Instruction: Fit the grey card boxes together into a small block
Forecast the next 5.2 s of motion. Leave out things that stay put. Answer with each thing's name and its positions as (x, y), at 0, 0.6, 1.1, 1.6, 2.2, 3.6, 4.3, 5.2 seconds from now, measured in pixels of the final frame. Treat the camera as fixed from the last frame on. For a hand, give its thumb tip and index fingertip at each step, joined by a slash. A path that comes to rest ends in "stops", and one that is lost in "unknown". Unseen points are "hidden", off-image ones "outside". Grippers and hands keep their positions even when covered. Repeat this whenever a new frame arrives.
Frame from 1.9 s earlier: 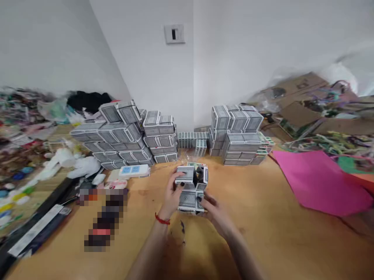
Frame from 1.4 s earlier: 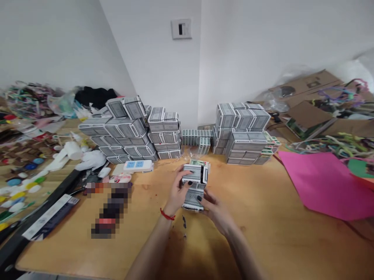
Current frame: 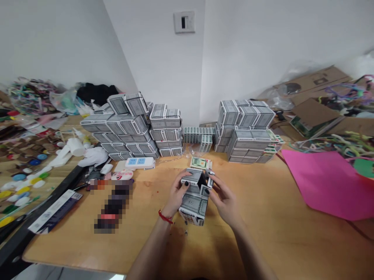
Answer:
grey playing-card box block: (195, 196) (195, 197) (195, 198) (195, 199) (195, 200) (198, 201) (201, 202) (196, 193)
left hand: (188, 183)/(190, 176) (187, 182)/(189, 175) (188, 182)/(191, 174) (190, 183)/(192, 174) (192, 183)/(194, 173) (194, 186)/(195, 175) (196, 187)/(196, 173) (186, 190)/(193, 175)
right hand: (209, 192)/(209, 178) (210, 192)/(209, 178) (209, 193)/(208, 178) (208, 193)/(207, 179) (208, 195)/(207, 179) (208, 191)/(205, 179) (208, 189)/(206, 175) (205, 212)/(211, 175)

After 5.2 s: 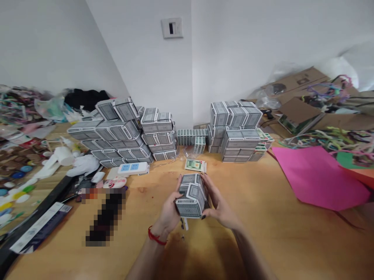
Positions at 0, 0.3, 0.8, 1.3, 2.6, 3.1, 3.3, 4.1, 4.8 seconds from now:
left hand: (181, 193)/(188, 178) (186, 195)/(184, 175) (188, 190)/(185, 178) (186, 188)/(184, 176) (178, 185)/(178, 172) (178, 185)/(179, 173) (180, 184)/(180, 172) (179, 181)/(180, 170) (173, 178)/(176, 169)
right hand: (201, 214)/(205, 177) (200, 211)/(200, 178) (203, 193)/(199, 181) (202, 189)/(202, 176) (199, 202)/(203, 176) (199, 202)/(203, 176) (198, 201)/(203, 175) (197, 198)/(201, 174) (194, 198)/(197, 171)

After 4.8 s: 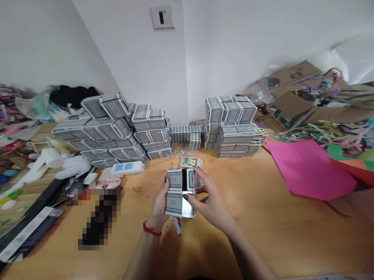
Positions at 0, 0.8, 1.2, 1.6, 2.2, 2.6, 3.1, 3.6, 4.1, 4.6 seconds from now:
grey playing-card box block: (181, 193) (181, 193) (181, 193) (182, 194) (183, 195) (184, 195) (185, 197) (186, 198) (188, 196) (182, 193)
left hand: (168, 177)/(171, 167) (170, 178)/(171, 167) (170, 179)/(172, 168) (172, 179)/(171, 167) (173, 182)/(171, 169) (174, 183)/(173, 170) (176, 187)/(173, 172) (180, 190)/(175, 175) (180, 196)/(178, 183) (170, 186)/(167, 173)
right hand: (189, 196)/(193, 169) (191, 195)/(193, 170) (190, 195)/(193, 170) (191, 192)/(193, 170) (194, 189)/(193, 171) (195, 189)/(195, 171) (197, 189)/(197, 172) (197, 185)/(194, 175) (196, 183)/(193, 176) (185, 205)/(191, 176)

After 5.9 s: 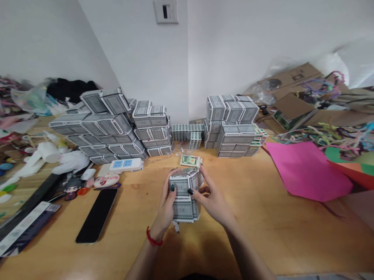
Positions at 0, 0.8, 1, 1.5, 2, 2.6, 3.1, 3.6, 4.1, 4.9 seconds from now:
left hand: (173, 187)/(173, 172) (171, 186)/(172, 172) (172, 187)/(172, 173) (174, 188)/(175, 174) (173, 188)/(173, 175) (172, 190)/(173, 176) (173, 190)/(175, 177) (171, 194)/(174, 181) (165, 188)/(166, 174) (180, 184)/(172, 167)
right hand: (192, 190)/(199, 167) (193, 191)/(195, 170) (192, 192)/(193, 171) (194, 191)/(191, 174) (195, 190)/(192, 179) (194, 192)/(190, 181) (195, 194)/(194, 175) (194, 196)/(193, 175) (193, 202)/(191, 181) (196, 190)/(199, 166)

